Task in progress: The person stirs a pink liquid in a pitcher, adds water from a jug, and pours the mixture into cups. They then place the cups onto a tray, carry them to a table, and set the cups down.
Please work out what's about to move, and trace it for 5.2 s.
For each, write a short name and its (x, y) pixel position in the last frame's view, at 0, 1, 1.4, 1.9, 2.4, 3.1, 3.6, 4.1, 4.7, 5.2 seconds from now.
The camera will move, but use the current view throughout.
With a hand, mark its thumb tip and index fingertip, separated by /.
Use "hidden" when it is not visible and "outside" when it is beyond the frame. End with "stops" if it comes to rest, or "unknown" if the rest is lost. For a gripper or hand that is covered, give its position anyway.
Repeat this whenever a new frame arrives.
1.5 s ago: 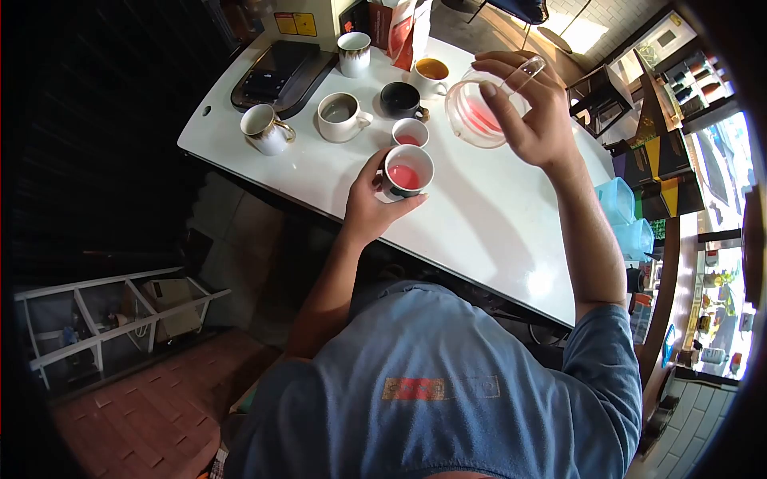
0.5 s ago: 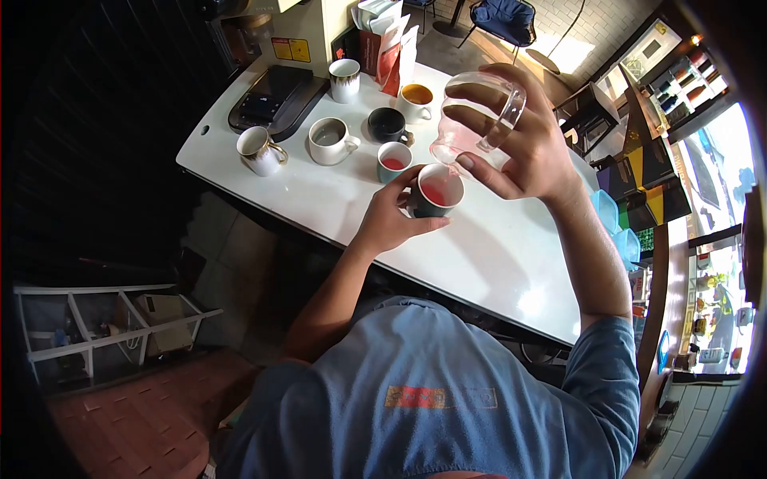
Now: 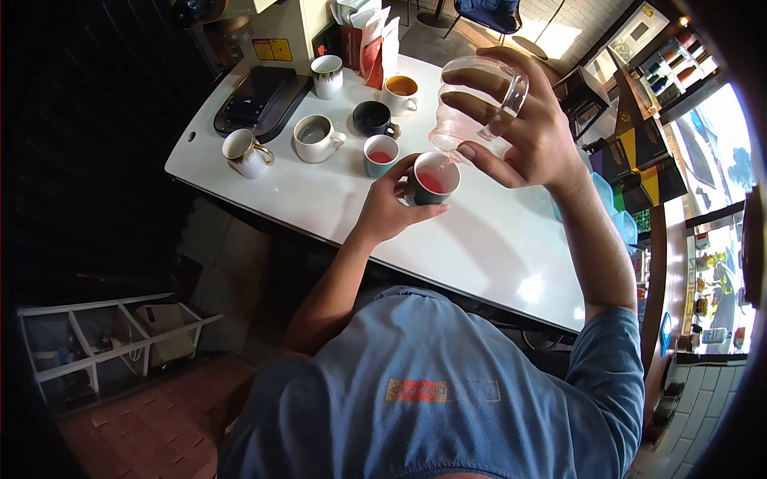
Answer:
clear glass pitcher: (475, 110) (516, 122) (534, 124) (538, 126) (521, 132) (550, 148) (532, 222) (528, 225) (531, 225) (542, 220)
teal cup with white interior: (434, 180) (463, 185) (463, 186) (462, 187) (465, 188) (462, 189) (446, 196) (444, 192) (450, 182) (449, 161)
left hand: (445, 207)/(428, 157) (468, 212)/(460, 163) (469, 213)/(460, 164) (468, 214)/(459, 165) (470, 213)/(463, 165) (467, 215)/(459, 167) (453, 219)/(445, 176) (448, 215)/(442, 174) (457, 200)/(448, 164) (459, 176)/(445, 144)
right hand: (463, 135)/(454, 97) (506, 157)/(493, 109) (517, 160)/(515, 108) (528, 158)/(521, 106) (511, 167)/(502, 118) (579, 137)/(568, 119) (563, 210)/(549, 207) (562, 215)/(549, 211) (565, 219)/(553, 212) (577, 218)/(562, 212)

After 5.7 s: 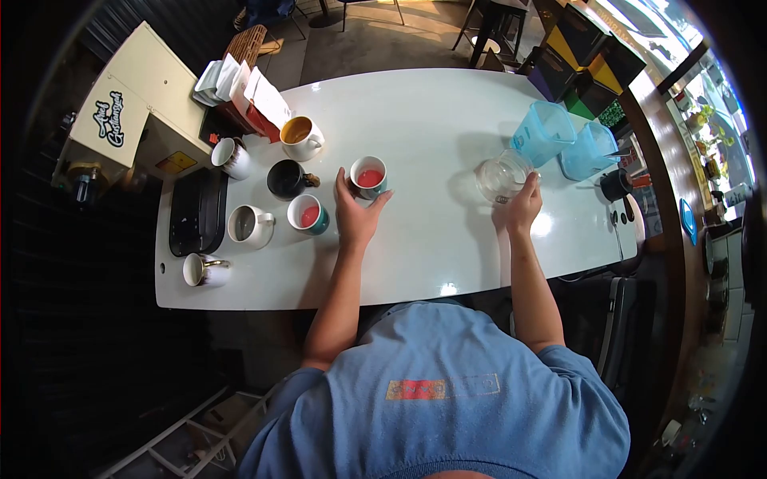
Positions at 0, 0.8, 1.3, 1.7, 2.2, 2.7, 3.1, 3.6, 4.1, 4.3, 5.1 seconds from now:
round dark serving tray: hidden outside outside outside outside outside (386, 454) (451, 324) (452, 297) (447, 293) (422, 290)
left hand: (388, 189)/(341, 168) (360, 291)/(332, 287) (391, 473)/outside outside outside outside outside (407, 402)/(387, 398) (392, 366)/(373, 361) (381, 362)/(363, 358) (358, 335)/(364, 339)
right hand: (534, 171)/(524, 166) (491, 211)/(487, 211) (398, 339)/(387, 331) (362, 468)/(357, 465) outside/(365, 471) outside (456, 401)/(437, 397) (529, 287)/(514, 283) (519, 266)/(505, 263) (516, 261)/(502, 257) (449, 231)/(452, 196)

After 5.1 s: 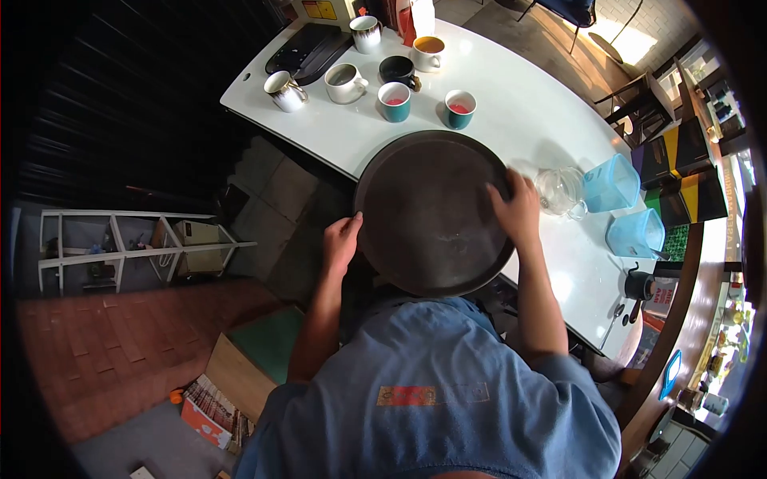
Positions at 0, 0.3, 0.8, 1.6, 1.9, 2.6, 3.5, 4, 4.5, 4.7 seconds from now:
teal cup with white interior: (459, 109) (460, 108) (478, 106) (477, 153) stops
teal cup with white interior: (394, 102) (394, 102) (394, 102) (394, 102) (395, 101) (401, 106) (446, 191) stops
round dark serving tray: (436, 213) (433, 213) (435, 207) (444, 194) stops
left hand: (360, 212)/(361, 223) (359, 220)/(359, 220) (364, 231)/(358, 223) (371, 210)/(367, 204) (341, 235)/(332, 219) (307, 233)/(299, 220) (344, 197)/(337, 180) (348, 195)/(338, 179) (345, 201)/(333, 188) (351, 203)/(345, 195)
right hand: (490, 185)/(511, 163) (445, 122)/(474, 95) (461, 111)/(490, 91) (446, 140)/(483, 105) (386, 116)/(404, 74) (386, 120)/(399, 79) (432, 204)/(457, 168) (471, 215)/(490, 195) (511, 205)/(535, 189) (507, 201)/(531, 184)

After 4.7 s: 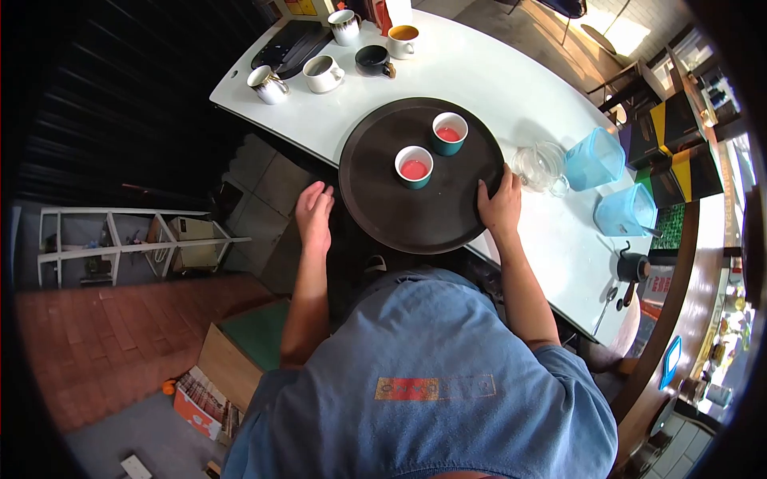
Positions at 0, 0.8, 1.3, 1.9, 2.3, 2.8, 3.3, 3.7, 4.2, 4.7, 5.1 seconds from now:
teal cup with white interior: (448, 134) (447, 137) (444, 138) (386, 161) (281, 181) (176, 178) (156, 131) (158, 91) (179, 56) (210, 23) (224, 8)
teal cup with white interior: (413, 168) (404, 170) (404, 171) (340, 203) (254, 228) (169, 217) (148, 164) (148, 118) (171, 69) (207, 25) (231, 3)
round dark serving tray: (422, 175) (412, 179) (412, 179) (371, 204) (302, 219) (220, 210) (190, 166) (184, 124) (200, 82) (232, 43) (251, 28)
left hand: (325, 185)/(321, 179) (346, 177)/(351, 179) (346, 201)/(351, 201) (292, 230)/(288, 234) (229, 258)/(231, 259) (158, 245)/(164, 242) (139, 190)/(143, 188) (139, 137)/(143, 138) (165, 76)/(168, 77) (208, 21)/(211, 22) outside
right hand: (483, 179)/(508, 161) (478, 177)/(498, 167) (474, 132)/(486, 133) (434, 150)/(445, 146) (334, 159)/(340, 152) (220, 154)/(226, 149) (191, 112)/(195, 110) (186, 82)/(191, 77) (200, 59)/(207, 56) (221, 38)/(228, 36) (225, 32)/(232, 32)

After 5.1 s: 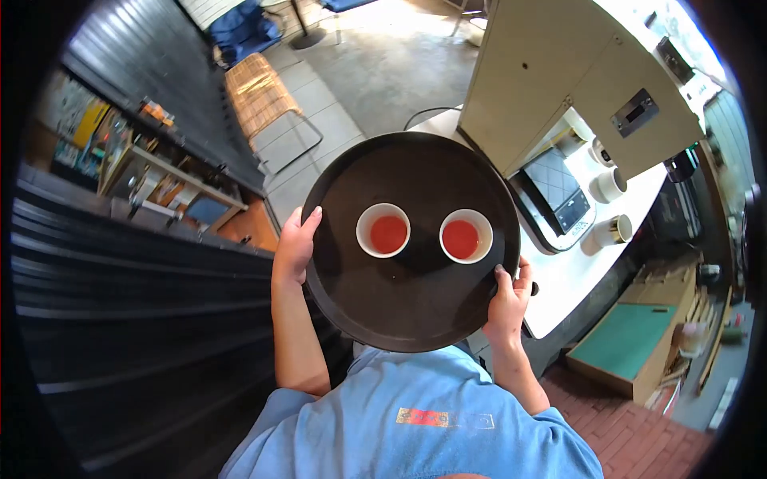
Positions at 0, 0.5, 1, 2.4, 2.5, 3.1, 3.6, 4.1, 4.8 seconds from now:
teal cup with white interior: (465, 236) (450, 194) (404, 110) outside outside outside outside outside outside
teal cup with white interior: (383, 230) (377, 173) (344, 103) outside outside outside outside outside outside
round dark serving tray: (411, 242) (396, 188) (362, 117) outside outside outside outside outside outside
left hand: (320, 203)/(326, 203) (322, 140)/(329, 142) (305, 91)/(299, 97) outside/(308, 1) outside outside outside outside outside
right hand: (501, 264)/(509, 251) (477, 231)/(489, 225) (436, 134)/(444, 132) outside outside outside outside outside outside

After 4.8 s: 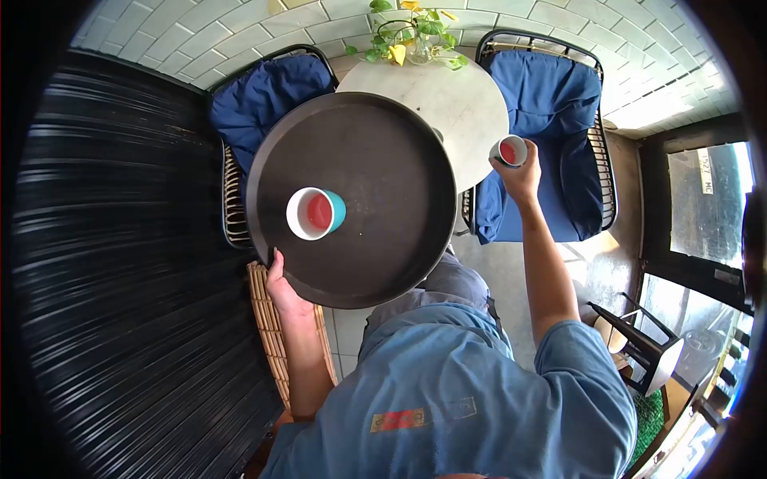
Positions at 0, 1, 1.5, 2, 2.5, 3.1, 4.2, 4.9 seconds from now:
teal cup with white interior: (511, 152) (479, 118) (479, 118) (479, 118) (479, 118) (479, 118) hidden hidden
teal cup with white interior: (315, 213) (308, 159) (296, 166) (219, 239) (335, 117) (369, 121) (326, 215) hidden
round dark serving tray: (351, 200) (339, 162) (334, 169) (293, 222) (256, 240) (270, 243) (262, 330) (307, 450)
left hand: (278, 248)/(294, 230) (275, 219)/(288, 201) (268, 220)/(284, 201) (243, 261)/(257, 242) (223, 275)/(233, 265) (237, 275)/(245, 274) (301, 464)/(294, 462) outside
right hand: (493, 156)/(519, 138) (478, 135)/(492, 93) (329, 163)/(312, 107) (264, 237)/(245, 191) (343, 131)/(350, 96) (375, 139)/(372, 112) (237, 265)/(246, 268) (271, 446)/(271, 429)

